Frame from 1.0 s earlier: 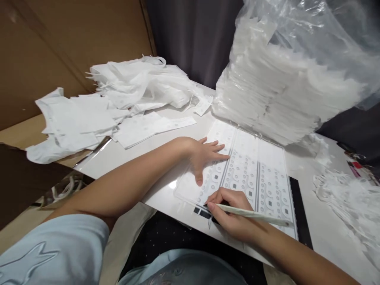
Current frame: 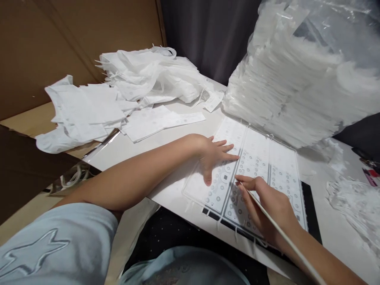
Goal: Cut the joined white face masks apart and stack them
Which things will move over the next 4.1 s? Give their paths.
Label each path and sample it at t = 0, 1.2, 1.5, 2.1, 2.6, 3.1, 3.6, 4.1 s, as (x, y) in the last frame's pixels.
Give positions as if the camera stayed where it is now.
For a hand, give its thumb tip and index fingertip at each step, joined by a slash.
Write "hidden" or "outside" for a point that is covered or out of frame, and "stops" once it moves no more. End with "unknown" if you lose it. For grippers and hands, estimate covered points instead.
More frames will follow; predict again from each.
craft knife with long white handle: (278, 230) (225, 236) (280, 206) (242, 207) (235, 221) (229, 227) (275, 193) (266, 145)
left hand: (205, 185)/(238, 157) (196, 172)/(231, 152) (197, 180)/(231, 151) (194, 175)/(228, 150) (196, 181)/(230, 153) (207, 173)/(227, 151) (195, 175)/(227, 150) (212, 150)/(220, 124)
right hand: (239, 191)/(239, 195) (212, 193)/(204, 196) (236, 168)/(237, 171) (201, 199)/(203, 206) (199, 202)/(201, 209) (213, 191)/(207, 200) (225, 173)/(228, 178) (230, 143)/(235, 150)

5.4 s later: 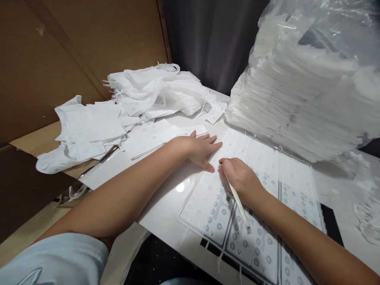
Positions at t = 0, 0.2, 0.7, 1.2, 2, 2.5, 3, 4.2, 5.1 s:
craft knife with long white handle: (235, 195) (249, 187) (274, 176) (251, 203) (297, 192) (296, 192) (295, 187) (323, 205) (302, 198)
left hand: (213, 172)/(222, 144) (213, 173)/(222, 144) (219, 172)/(233, 148) (228, 188)/(237, 155) (226, 187)/(251, 170) (247, 194)/(256, 169) unknown
right hand: (222, 170)/(218, 176) (233, 161)/(231, 166) (240, 168)/(242, 173) (239, 175)/(236, 183) (262, 178)/(261, 183) (263, 179)/(261, 185) (263, 176)/(262, 183) (278, 185)/(278, 191) (261, 179)/(260, 185)

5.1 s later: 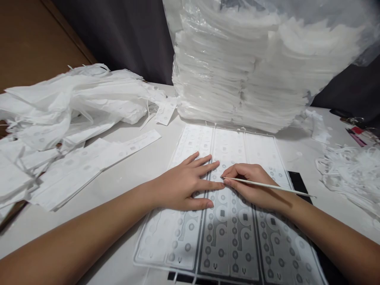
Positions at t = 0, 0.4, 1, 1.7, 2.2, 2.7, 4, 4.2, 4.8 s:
craft knife with long white handle: (267, 186) (256, 214) (276, 191) (287, 188) (288, 187) (288, 188) (324, 191) (320, 192) (310, 222)
left hand: (211, 206)/(225, 186) (211, 207)/(224, 187) (210, 195)/(218, 183) (217, 176)/(217, 180) (219, 184)/(220, 182) unknown
right hand: (226, 179)/(227, 185) (229, 187)/(226, 195) (241, 174)/(243, 181) (247, 177)/(250, 185) (247, 176)/(246, 182) (246, 177)/(246, 183) (274, 177)/(275, 184) (271, 177)/(274, 186) (270, 185)/(268, 192)

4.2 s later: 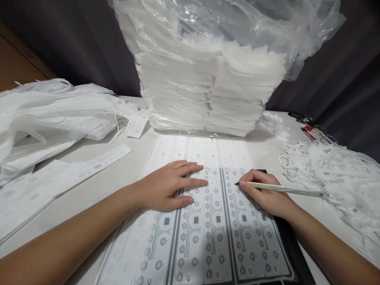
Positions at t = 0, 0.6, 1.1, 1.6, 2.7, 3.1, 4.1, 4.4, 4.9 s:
craft knife with long white handle: (279, 188) (273, 218) (260, 210) (291, 173) (290, 176) (279, 215) (336, 243) (338, 255) (299, 276)
right hand: (241, 181)/(245, 189) (240, 189)/(239, 196) (247, 187)/(242, 189) (255, 175)/(264, 182) (254, 177)/(260, 183) (261, 191)/(262, 197) (273, 212)/(283, 227) (272, 216)/(280, 229) (269, 223)/(263, 222)

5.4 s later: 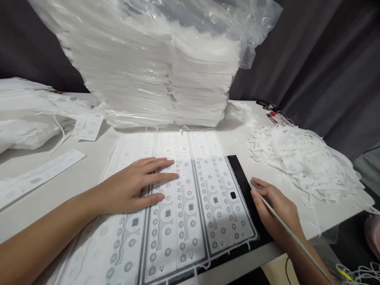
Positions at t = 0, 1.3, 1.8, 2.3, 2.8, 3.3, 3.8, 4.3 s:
craft knife with long white handle: (290, 232) (256, 214) (295, 224) (262, 215) (250, 246) (283, 232) (236, 233) hidden
left hand: (163, 194)/(178, 177) (217, 160)/(220, 167) (197, 169)/(198, 175) (162, 202)/(171, 191) (162, 232)/(177, 183) (166, 235)/(177, 184) (161, 242)/(178, 187) (162, 247)/(179, 186)
right hand: (255, 193)/(255, 199) (250, 210)/(251, 214) (254, 194)/(254, 201) (220, 203)/(228, 215) (215, 214)/(214, 219) (229, 198)/(233, 208) (195, 217)/(198, 226) unknown

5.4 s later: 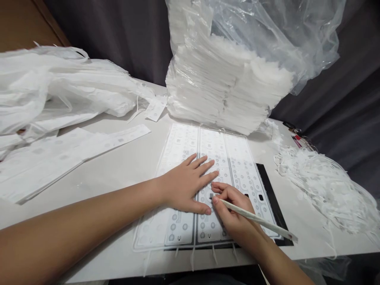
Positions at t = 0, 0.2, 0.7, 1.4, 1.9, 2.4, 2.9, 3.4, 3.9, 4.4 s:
craft knife with long white handle: (253, 217) (228, 244) (271, 206) (232, 201) (231, 214) (258, 191) (232, 229) (252, 224) (216, 207) (211, 212)
left hand: (212, 215)/(218, 173) (210, 216)/(218, 173) (208, 195)/(217, 170) (191, 198)/(208, 163) (187, 202)/(209, 164) (183, 209)/(208, 166) (181, 209)/(207, 165) (181, 208)/(207, 164) (166, 204)/(198, 165) (162, 213)/(198, 167)
right hand: (215, 199)/(218, 209) (216, 203)/(213, 208) (223, 190)/(228, 200) (196, 198)/(203, 208) (195, 202)/(199, 213) (230, 179)/(227, 179) (195, 211)/(202, 225) (227, 186)/(224, 191) (177, 203)/(185, 216) (173, 206)/(180, 217)

